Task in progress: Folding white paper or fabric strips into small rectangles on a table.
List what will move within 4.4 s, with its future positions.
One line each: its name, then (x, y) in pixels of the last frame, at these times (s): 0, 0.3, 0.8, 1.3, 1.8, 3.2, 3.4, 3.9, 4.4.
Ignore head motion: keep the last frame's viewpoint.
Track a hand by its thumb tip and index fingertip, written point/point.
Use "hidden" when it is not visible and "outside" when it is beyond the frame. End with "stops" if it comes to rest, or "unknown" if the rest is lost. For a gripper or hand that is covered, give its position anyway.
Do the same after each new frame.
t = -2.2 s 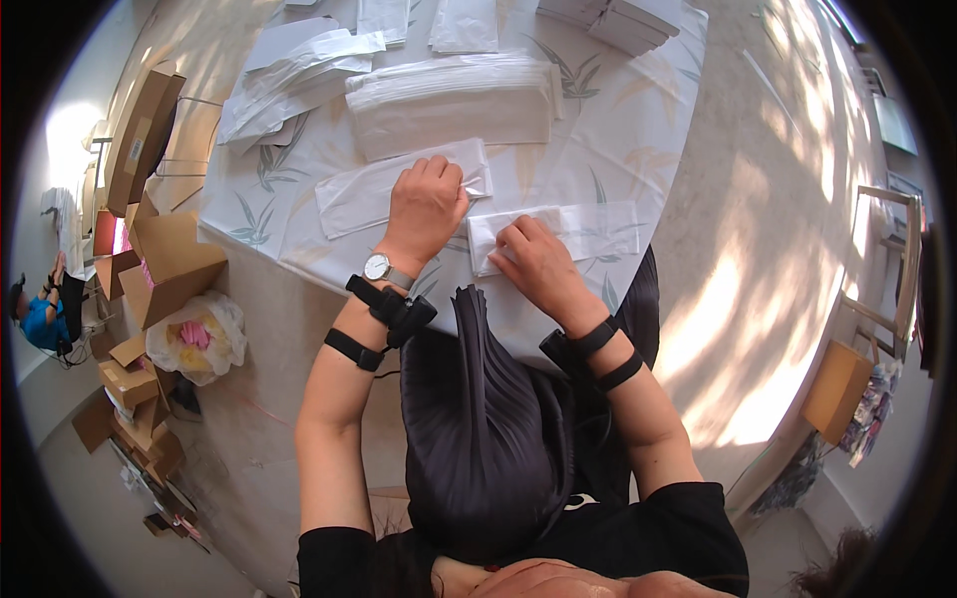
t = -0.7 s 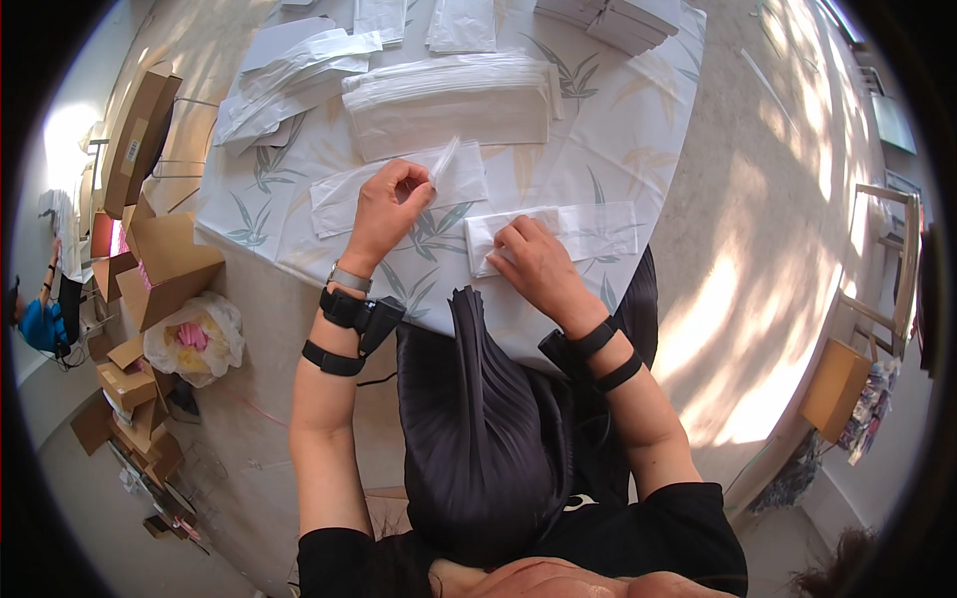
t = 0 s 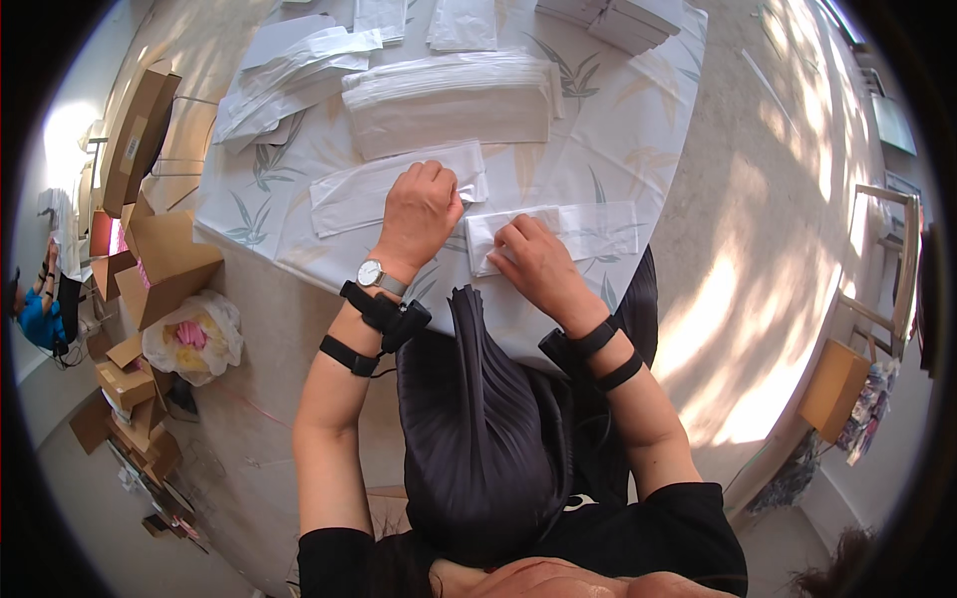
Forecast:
thin white paper strip: (381, 191) (381, 186) (377, 187) (410, 184) (424, 221) (453, 243) (436, 242) (423, 255) (437, 255)
left hand: (452, 195)/(449, 191) (443, 190)/(440, 187) (440, 191)/(436, 185) (409, 201)/(404, 195) (430, 248)/(425, 239) (403, 256)/(405, 246) (331, 275)/(329, 266) (307, 287)/(293, 286) (430, 291)/(430, 260)

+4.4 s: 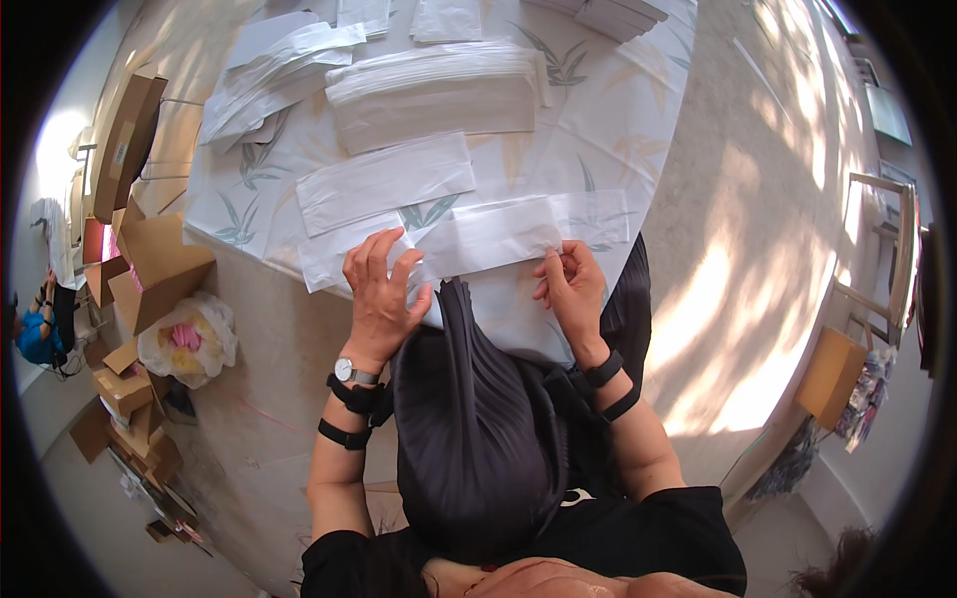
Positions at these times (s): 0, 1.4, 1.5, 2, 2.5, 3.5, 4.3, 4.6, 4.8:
thin white paper strip: (571, 218) (571, 218) (571, 218) (571, 218) (571, 218) (571, 220) (572, 224) (542, 216) (514, 221)
left hand: (420, 285)/(418, 254) (444, 262)/(464, 232) (472, 266)/(499, 235) (493, 261)/(508, 241) (527, 249)/(546, 231) (540, 244)/(544, 206) (546, 246)/(545, 202) (521, 237)/(520, 204) (483, 218)/(496, 218)
right hand: (547, 252)/(546, 252) (542, 250)/(544, 253) (542, 250)/(544, 253) (572, 237)/(585, 231) (612, 220)/(623, 214) (619, 217)/(625, 211) (608, 219)/(626, 206) (551, 229)/(568, 211) (506, 247)/(520, 220)

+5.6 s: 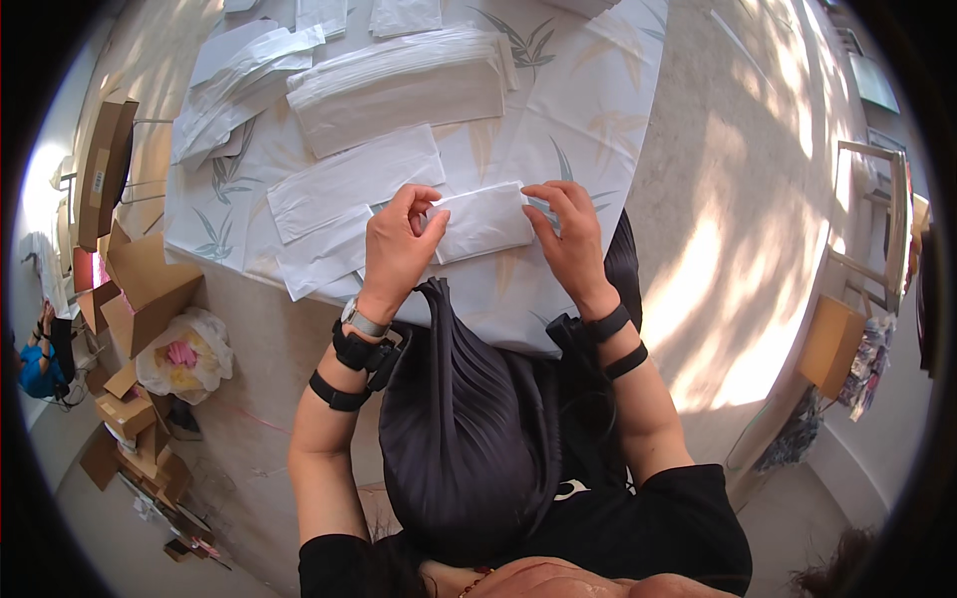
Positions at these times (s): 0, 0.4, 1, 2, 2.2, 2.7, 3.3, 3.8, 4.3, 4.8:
thin white paper strip: (365, 242) (365, 242) (365, 242) (365, 242) (359, 260) (200, 371) (306, 305) (406, 250) (423, 245) (244, 314)
left hand: (445, 216)/(436, 200) (445, 215)/(435, 199) (442, 214)/(432, 196) (306, 275)/(279, 278) (309, 274)/(288, 274) (262, 300)/(234, 295) (360, 300)/(272, 294) (388, 261)/(357, 247) (401, 254)/(359, 238) (398, 266)/(366, 260)
right hand: (530, 210)/(529, 193) (526, 212)/(522, 191) (524, 222)/(520, 191) (456, 241)/(447, 223) (456, 240)/(449, 219) (430, 248)/(422, 217) (331, 266)/(339, 249) (488, 214)/(486, 202) (500, 221)/(491, 208) (248, 302)/(261, 290)

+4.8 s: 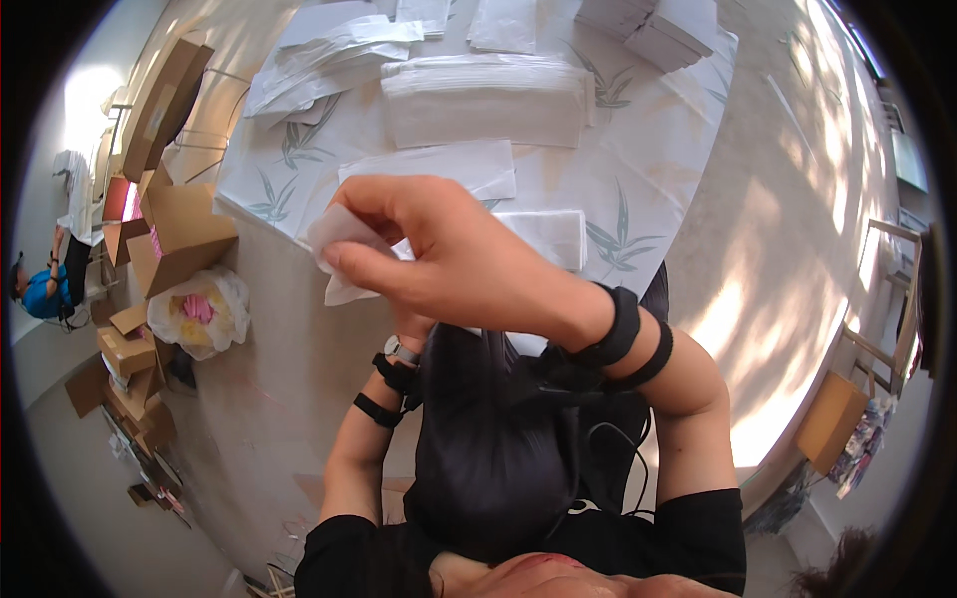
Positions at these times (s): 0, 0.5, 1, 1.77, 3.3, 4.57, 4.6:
thin white paper strip: (356, 260) (447, 251) (534, 244) (548, 243) (562, 235) stops
left hand: (451, 266)/(424, 253) (447, 255)/(422, 250) (451, 253)/(443, 246) (457, 262)/(462, 246) (455, 261)/(464, 235) (449, 259)/(445, 250) (453, 260)/(450, 250)
right hand: (337, 256)/(348, 249) (491, 220)/(489, 210) (637, 231)/(633, 228) (650, 236)/(647, 229) (520, 252)/(512, 237) (503, 268)/(501, 224) (502, 267)/(501, 224)

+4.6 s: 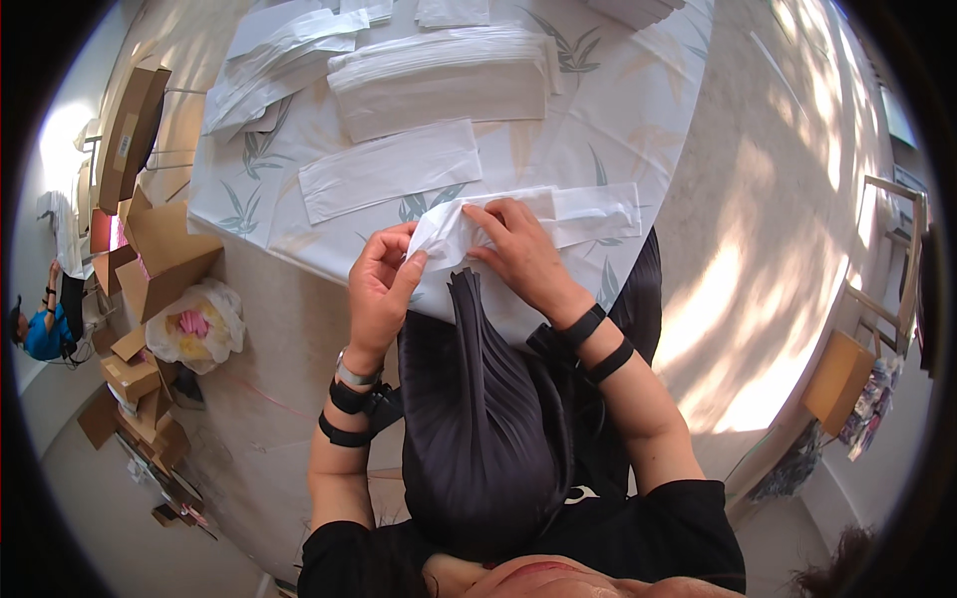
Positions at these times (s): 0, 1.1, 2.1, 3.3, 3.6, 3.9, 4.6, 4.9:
thin white paper strip: (531, 214) (535, 220) (543, 220) (568, 216) stops
thin white paper strip: (392, 170) (392, 170) (392, 170) (392, 170) (392, 170) (369, 169) (401, 205) (411, 227)
left hand: (420, 254)/(416, 244) (452, 233)/(443, 201) (474, 265)/(473, 223) (444, 167)/(438, 163) (444, 167)/(438, 164) (437, 164)/(430, 160) (418, 230)/(406, 219) (430, 244)/(420, 228)
right hand: (478, 253)/(470, 208) (538, 227)/(550, 186) (557, 225)/(564, 185) (509, 239)/(508, 226) (507, 239)/(507, 226) (509, 240)/(508, 225) (426, 236)/(428, 211) (438, 242)/(441, 225)

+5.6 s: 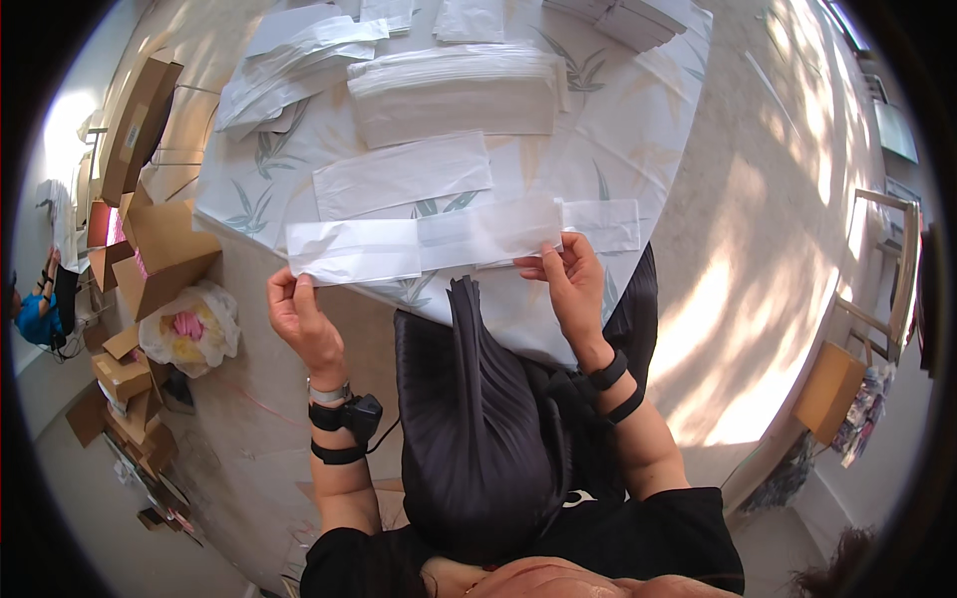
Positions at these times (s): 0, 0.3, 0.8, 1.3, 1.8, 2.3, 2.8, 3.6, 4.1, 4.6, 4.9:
thin white paper strip: (574, 224) (574, 224) (574, 224) (574, 224) (574, 224) (584, 224) (585, 226) (588, 227) (601, 226) (581, 218) (547, 223)
thin white paper strip: (419, 244) (425, 242) (448, 238) stops
left hand: (300, 278)/(301, 270) (285, 285)/(281, 283) (424, 245)/(431, 226) (529, 235)/(536, 208) (544, 243)/(555, 219) (549, 247)/(558, 213) (546, 247)/(557, 210) (547, 247)/(557, 210) (547, 247)/(558, 210) (548, 244)/(557, 207) (507, 221)/(512, 215)
right hand: (543, 246)/(540, 239) (552, 247)/(551, 244) (556, 254)/(562, 249) (625, 227)/(644, 215) (621, 228)/(634, 216) (622, 228)/(631, 220) (623, 229)/(632, 214) (626, 225)/(635, 220) (622, 224)/(629, 209) (579, 231)/(590, 210) (539, 242)/(551, 221)

